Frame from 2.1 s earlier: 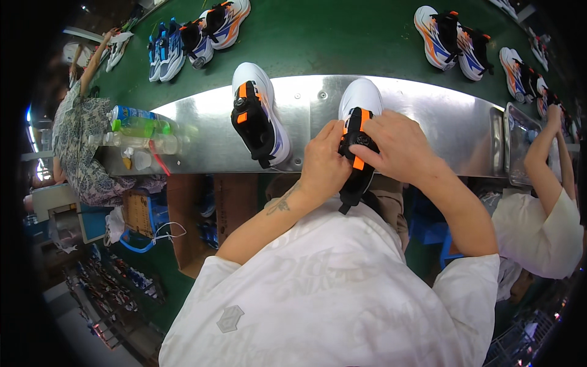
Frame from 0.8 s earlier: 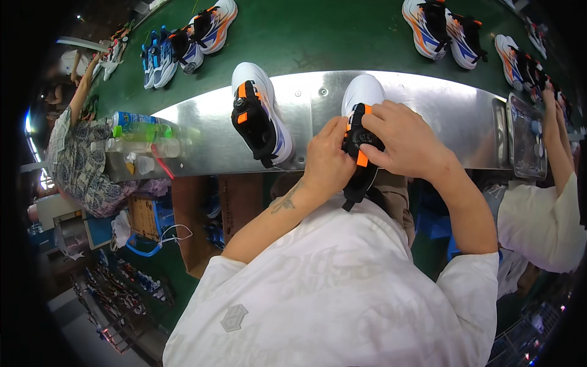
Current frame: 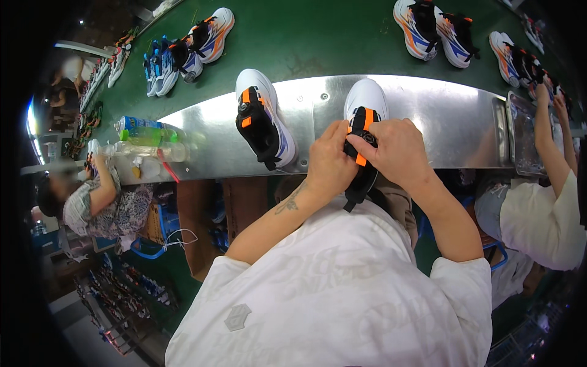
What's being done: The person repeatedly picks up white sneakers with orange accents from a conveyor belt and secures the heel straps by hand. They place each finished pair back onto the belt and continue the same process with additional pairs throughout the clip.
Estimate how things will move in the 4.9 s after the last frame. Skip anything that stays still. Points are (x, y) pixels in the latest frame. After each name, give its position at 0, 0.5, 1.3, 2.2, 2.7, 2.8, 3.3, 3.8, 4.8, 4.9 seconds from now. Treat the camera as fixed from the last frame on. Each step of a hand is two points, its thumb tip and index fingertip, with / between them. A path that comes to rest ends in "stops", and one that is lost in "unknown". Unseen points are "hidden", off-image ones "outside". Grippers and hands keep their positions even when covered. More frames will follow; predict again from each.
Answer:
white sneaker with orange accents: (264, 119) (264, 119) (258, 122) (274, 7) (268, 17) stops
white sneaker with orange accents: (364, 138) (367, 132) (326, 129) outside (309, 8) stops
white sneaker with orange accents: (415, 29) (415, 29) (415, 29) (415, 29) (406, 26) (406, 32) (413, 47) (367, 114) (375, 146) (378, 147)
white sneaker with orange accents: (456, 39) (456, 39) (456, 39) (456, 39) (440, 21) (434, 19) (445, 52) (446, 128) (467, 125) (467, 125)
left hand: (355, 146)/(357, 126) (363, 144)/(355, 129) (243, 121)/(226, 112) (278, 115)/(278, 111) (284, 112)/(283, 108) (284, 112)/(283, 107) (292, 107)/(291, 104) (374, 117)/(363, 106) (375, 157)/(372, 121) (379, 154)/(384, 109)
right hand: (350, 141)/(377, 145) (380, 156)/(370, 121) (342, 176)/(322, 154) (312, 32)/(309, 16) (427, 60)/(423, 43) (428, 58)/(423, 42) (431, 70)/(430, 54) (450, 164)/(443, 117) (393, 156)/(376, 129) (390, 157)/(389, 116)

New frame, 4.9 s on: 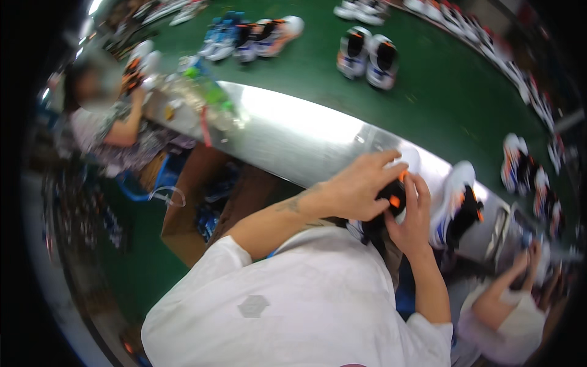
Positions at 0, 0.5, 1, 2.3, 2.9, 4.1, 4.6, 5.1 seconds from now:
white sneaker with orange accents: (390, 193) (395, 195) (391, 198) (390, 198) (390, 198) (393, 200) (391, 194) (350, 149)
left hand: (384, 201)/(404, 169) (385, 202)/(392, 177) (371, 201)/(387, 179) (375, 203)/(386, 181) (374, 202)/(387, 182) (372, 199)/(390, 183) (369, 197)/(384, 180) (329, 141)/(331, 121)
right hand: (390, 209)/(405, 176) (412, 215)/(414, 190) (390, 204)/(404, 198) (389, 207)/(403, 203) (392, 211)/(404, 204) (390, 224)/(393, 196) (384, 205)/(394, 193) (460, 210)/(459, 194)

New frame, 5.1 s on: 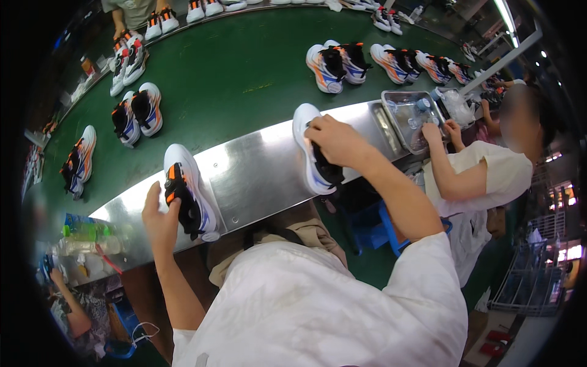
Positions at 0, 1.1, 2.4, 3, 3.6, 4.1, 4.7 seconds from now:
white sneaker with orange accents: (188, 192) (189, 192) (189, 192) (189, 192) (189, 192) (189, 192) (208, 173)
white sneaker with orange accents: (316, 150) (259, 182) (261, 182) (262, 181) (261, 182) (261, 179) (247, 164)
left hand: (172, 200)/(162, 185) (267, 189)/(249, 177) (257, 193)/(254, 172) (258, 192)/(254, 175) (258, 192)/(255, 180) (262, 200)/(256, 180) (199, 187)/(202, 180)
right hand: (317, 146)/(304, 136) (279, 177)/(264, 161) (260, 187)/(271, 176) (258, 189)/(269, 175) (251, 183)/(272, 180) (260, 232)/(268, 215) (258, 222)/(234, 202)

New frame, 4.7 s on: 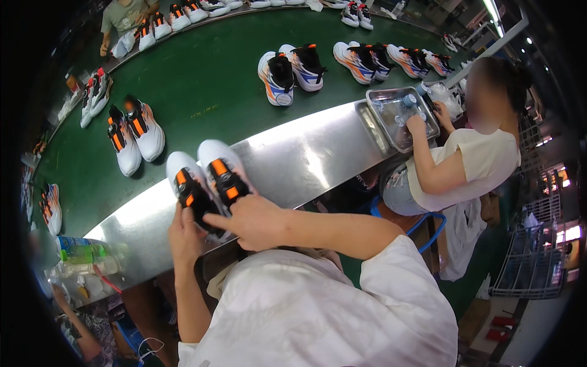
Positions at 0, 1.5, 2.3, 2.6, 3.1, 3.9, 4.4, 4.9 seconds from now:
white sneaker with orange accents: (190, 191) (170, 107) stops
white sneaker with orange accents: (227, 181) (197, 96) stops
white sneaker with orange accents: (276, 78) (279, 78) (268, 169) (271, 189) (273, 189) (276, 189) stops
white sneaker with orange accents: (305, 67) (311, 67) (323, 150) (335, 139) stops
left hand: (183, 205)/(187, 197) (191, 197)/(190, 191) (266, 185)/(253, 174) (268, 206)/(256, 198) (269, 201)/(260, 187) (269, 206)/(259, 182) (272, 204)/(262, 173) (270, 204)/(264, 174)
right hand: (242, 236)/(218, 219) (281, 84)/(291, 88) (340, 184)/(322, 158) (297, 200)/(276, 166) (279, 189)/(276, 178) (277, 195)/(283, 177) (282, 196)/(287, 181) (274, 195)/(299, 188)

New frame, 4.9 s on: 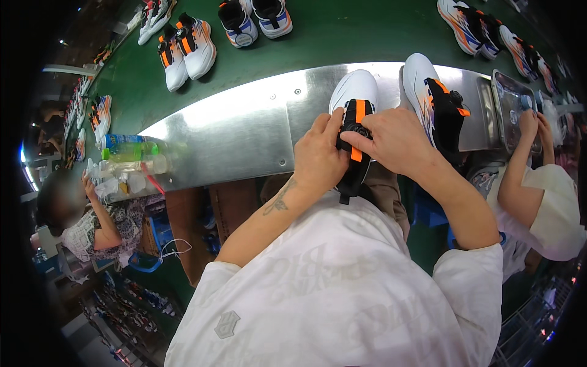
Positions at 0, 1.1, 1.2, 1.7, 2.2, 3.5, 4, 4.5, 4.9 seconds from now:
white sneaker with orange accents: (354, 131) (270, 113) (291, 106) stops
white sneaker with orange accents: (435, 103) (434, 110) (416, 111) (366, 130) (370, 126) (385, 129) (388, 128) stops
left hand: (338, 146)/(342, 110) (253, 120)/(242, 102) (296, 130)/(279, 102) (364, 150)/(356, 126) (362, 139)/(360, 117) (374, 141)/(367, 117) (376, 142)/(370, 117) (375, 139)/(370, 106) (382, 140)/(374, 109)
right hand: (345, 138)/(376, 139) (447, 110)/(438, 91) (417, 111)/(407, 95) (380, 143)/(362, 119) (366, 134)/(379, 122) (389, 139)/(397, 125) (390, 138)/(397, 123) (392, 132)/(402, 121) (403, 147)/(401, 106)

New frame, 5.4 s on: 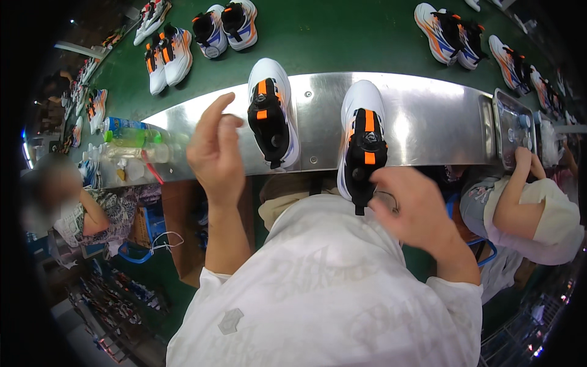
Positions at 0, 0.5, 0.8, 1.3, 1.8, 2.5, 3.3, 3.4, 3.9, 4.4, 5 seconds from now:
white sneaker with orange accents: (272, 114) (306, 101) (318, 34) (313, 0) (313, 0) (313, 0) (313, 0) (313, 0) (313, 0) hidden hidden
white sneaker with orange accents: (363, 142) (348, 93) (354, 22) outside outside outside outside outside outside hidden hidden
white sneaker with orange accents: (437, 33) (437, 33) (437, 33) (436, 34) (421, 42) (374, 102) (378, 126) (373, 126) (376, 137) (366, 138) (367, 138)
white sneaker with orange accents: (466, 42) (466, 42) (466, 42) (462, 35) (447, 62) (450, 120) (455, 122) stops
left hand: (234, 118)/(237, 98) (278, 113)/(283, 101) (282, 113)/(285, 107) (294, 115)/(294, 109) (297, 110)/(295, 103) (357, 115)/(353, 117) (371, 140)/(391, 120) (370, 140)/(391, 126) (359, 146)/(363, 117) (346, 146)/(344, 123) (350, 147)/(351, 122)
right hand: (372, 201)/(372, 170) (332, 156)/(322, 132) (328, 65)/(331, 49) (457, 67)/(454, 48) (426, 75)/(426, 60) (442, 155)/(440, 120) (380, 148)/(392, 108) (378, 149)/(387, 118) (390, 161)/(386, 143) (357, 144)/(368, 133) (358, 146)/(377, 138)

